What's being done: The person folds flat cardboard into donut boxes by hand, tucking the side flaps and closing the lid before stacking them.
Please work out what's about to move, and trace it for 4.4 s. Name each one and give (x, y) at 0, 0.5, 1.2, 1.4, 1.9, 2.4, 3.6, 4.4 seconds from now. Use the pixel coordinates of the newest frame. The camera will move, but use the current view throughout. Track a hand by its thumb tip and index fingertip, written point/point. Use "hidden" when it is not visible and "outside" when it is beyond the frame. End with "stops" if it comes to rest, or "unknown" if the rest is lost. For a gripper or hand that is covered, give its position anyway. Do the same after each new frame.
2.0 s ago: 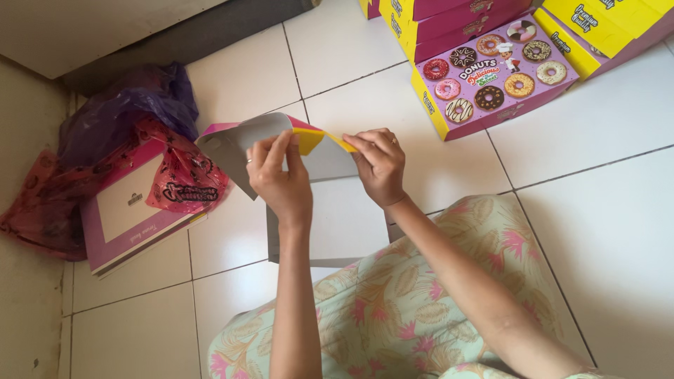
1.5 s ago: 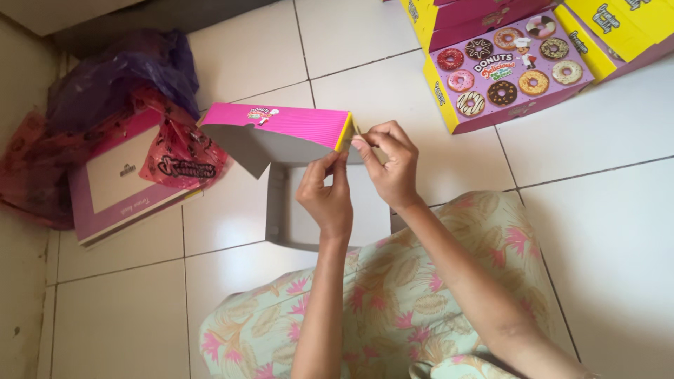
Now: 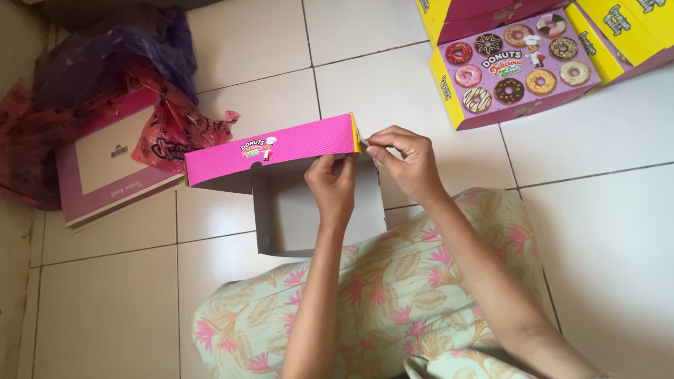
pink donut box: (295, 181) (281, 158) (270, 164) (300, 166) (320, 142) (345, 171) (333, 191) (333, 177)
left hand: (353, 152)/(349, 146) (348, 152)/(351, 138) (351, 152)/(355, 138) (301, 149)/(292, 137) (247, 125)/(232, 96) (283, 172)/(283, 167) (288, 192)/(294, 199) (296, 193)/(301, 202)
right hand: (369, 149)/(368, 142) (354, 159)/(373, 112) (345, 172)/(371, 105) (390, 109)/(384, 68) (422, 50)/(400, 13) (419, 120)/(422, 118) (433, 145)/(417, 158) (409, 172)/(406, 163)

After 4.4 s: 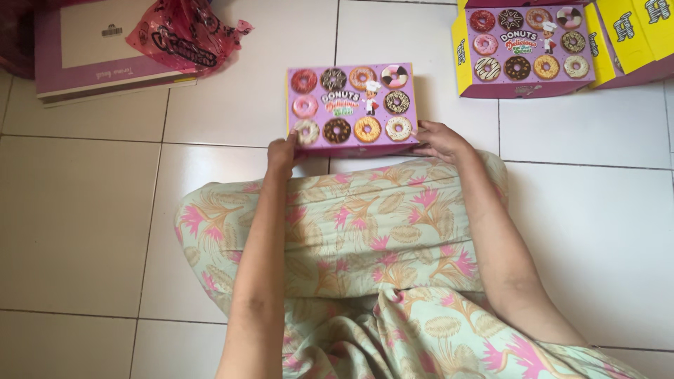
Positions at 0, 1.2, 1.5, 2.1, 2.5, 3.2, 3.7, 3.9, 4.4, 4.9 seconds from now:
pink donut box: (352, 108) (340, 96) (339, 91) (345, 109) (439, 71) (518, 41) (547, 4) stops
left hand: (294, 132)/(296, 145) (334, 130)/(297, 121) (294, 81)/(257, 56) (302, 117)/(286, 113) (384, 83)/(370, 76) (470, 53)/(455, 43) (381, 86)/(370, 84) (308, 104)/(301, 101) (224, 76)/(208, 88) (197, 72)/(193, 81)
right hand: (414, 131)/(410, 124) (395, 95)/(419, 77) (388, 108)/(416, 89) (403, 99)/(418, 82) (523, 91)/(521, 90) (490, 79)/(520, 78) (435, 92)/(462, 70) (385, 97)/(401, 72) (215, 65)/(207, 59) (177, 65)/(179, 54)

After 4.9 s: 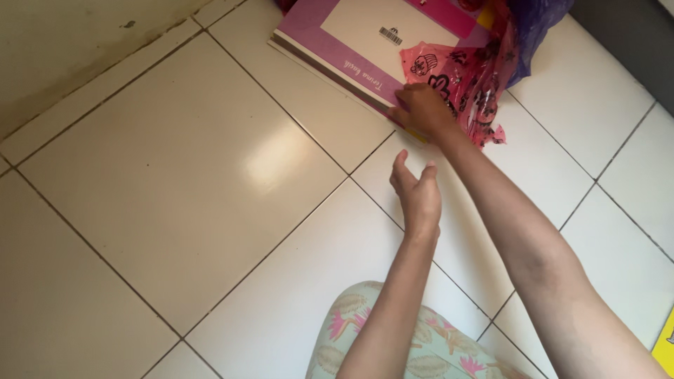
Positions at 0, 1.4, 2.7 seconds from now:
flat cardboard box blank: (384, 42) (342, 65) outside
left hand: (430, 164)/(402, 153) (371, 159)/(379, 153) (506, 253)/(493, 250)
right hand: (391, 111)/(402, 103) (373, 131)/(372, 134) outside

